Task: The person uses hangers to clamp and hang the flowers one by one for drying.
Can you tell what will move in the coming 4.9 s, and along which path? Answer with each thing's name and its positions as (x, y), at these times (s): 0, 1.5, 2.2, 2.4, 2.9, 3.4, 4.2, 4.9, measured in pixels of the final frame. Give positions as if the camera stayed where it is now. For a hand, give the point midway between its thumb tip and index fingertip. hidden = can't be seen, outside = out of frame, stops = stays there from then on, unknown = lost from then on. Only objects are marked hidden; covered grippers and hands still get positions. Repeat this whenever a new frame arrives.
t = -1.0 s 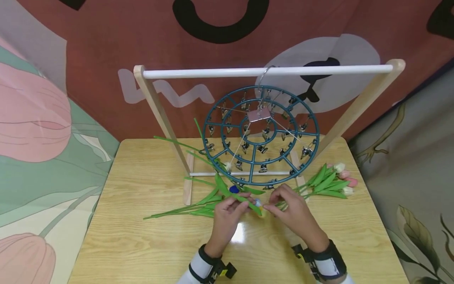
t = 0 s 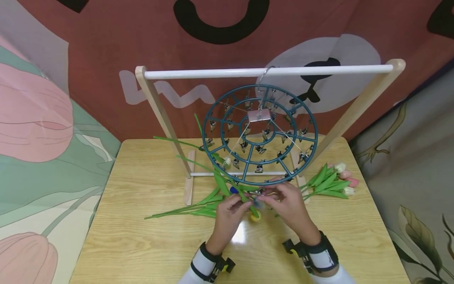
pale yellow tulip: (231, 183) (232, 181) (232, 180) (232, 180) (232, 178) (223, 175) (212, 168) (215, 163)
left hand: (254, 202) (257, 207) (257, 205) (256, 205) (254, 203) (241, 199) (222, 187) (218, 185)
right hand: (262, 194) (258, 193) (258, 192) (258, 192) (257, 192) (263, 200) (264, 202) (276, 198)

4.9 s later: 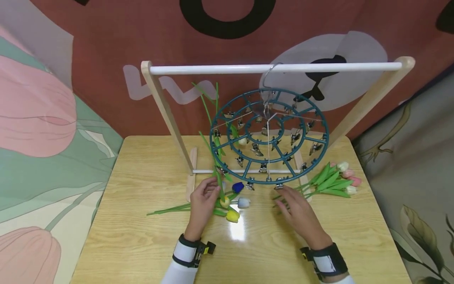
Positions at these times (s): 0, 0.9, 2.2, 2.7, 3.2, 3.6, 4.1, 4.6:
bright yellow tulip: (214, 211) (214, 211) (211, 211) (214, 210) (214, 212) (233, 212) (240, 209) (249, 196)
left hand: (221, 183) (207, 200) (202, 212) (203, 211) (207, 215) (232, 214) (248, 220) (251, 204)
right hand: (278, 197) (288, 196) (272, 206) (262, 209) (257, 207) (249, 213) (263, 210) (262, 208)

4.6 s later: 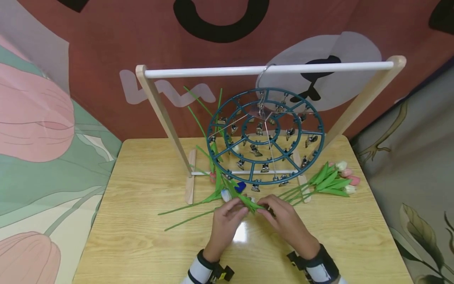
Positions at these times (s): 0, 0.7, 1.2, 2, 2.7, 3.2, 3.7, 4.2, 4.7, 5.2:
bright yellow tulip: (238, 196) (235, 197) (233, 196) (232, 191) (232, 189) (233, 188) (233, 190) (222, 184) (214, 181) (213, 179)
left hand: (249, 204) (246, 199) (242, 198) (244, 198) (247, 199) (247, 197) (242, 197) (229, 193) (219, 188) (219, 187)
right hand: (260, 209) (260, 193) (252, 187) (250, 191) (249, 191) (249, 193) (251, 195) (269, 205) (272, 209) (278, 208)

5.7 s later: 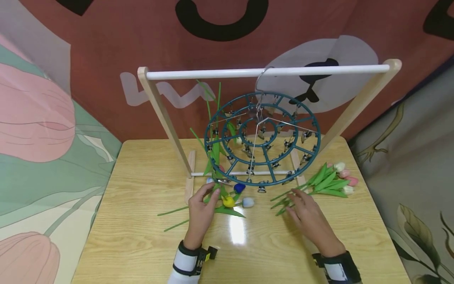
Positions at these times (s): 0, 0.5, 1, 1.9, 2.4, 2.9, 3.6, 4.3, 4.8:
light blue tulip: (219, 210) (219, 210) (217, 210) (232, 218) (248, 224) (251, 217) (247, 210) (239, 205) (244, 197)
left hand: (221, 188) (207, 198) (189, 219) (201, 222) (216, 224) (220, 215) (255, 212) (257, 210) (262, 218)
right hand: (290, 203) (300, 200) (302, 200) (282, 208) (269, 221) (274, 224) (270, 220) (294, 184) (289, 180)

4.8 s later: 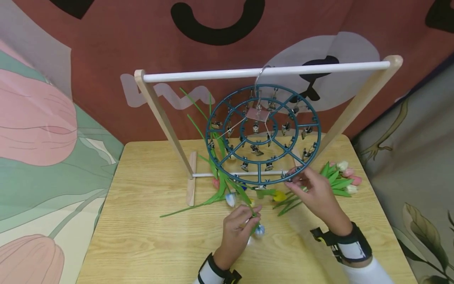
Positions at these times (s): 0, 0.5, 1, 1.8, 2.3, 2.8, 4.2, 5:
light blue tulip: (243, 197) (244, 199) (244, 199) (242, 194) (242, 193) (240, 192) (236, 188) (282, 184)
left hand: (262, 219) (261, 214) (257, 207) (258, 206) (259, 205) (256, 202) (241, 198) (184, 215)
right hand: (289, 180) (283, 193) (271, 198) (264, 200) (264, 198) (263, 197) (310, 198) (315, 200)

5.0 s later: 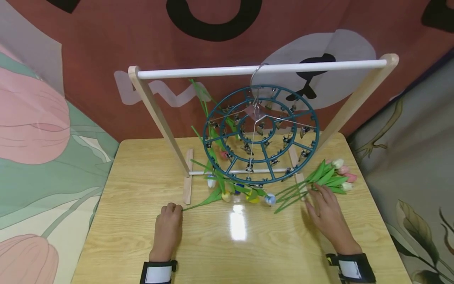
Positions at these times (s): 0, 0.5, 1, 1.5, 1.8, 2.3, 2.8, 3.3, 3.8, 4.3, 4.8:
dark blue tulip: (204, 203) (216, 208) (233, 223) (241, 224) (244, 224) (252, 215) (249, 203) (236, 202) (231, 198) stops
left hand: (181, 213) (188, 214) (203, 224) (213, 225) (217, 223) (227, 222) (244, 213) (258, 210) (252, 208) (247, 209) (247, 211)
right hand: (311, 198) (301, 203) (274, 220) (272, 227) (274, 227) (288, 215) (279, 215) (263, 218) (303, 185) (308, 140) (299, 144)

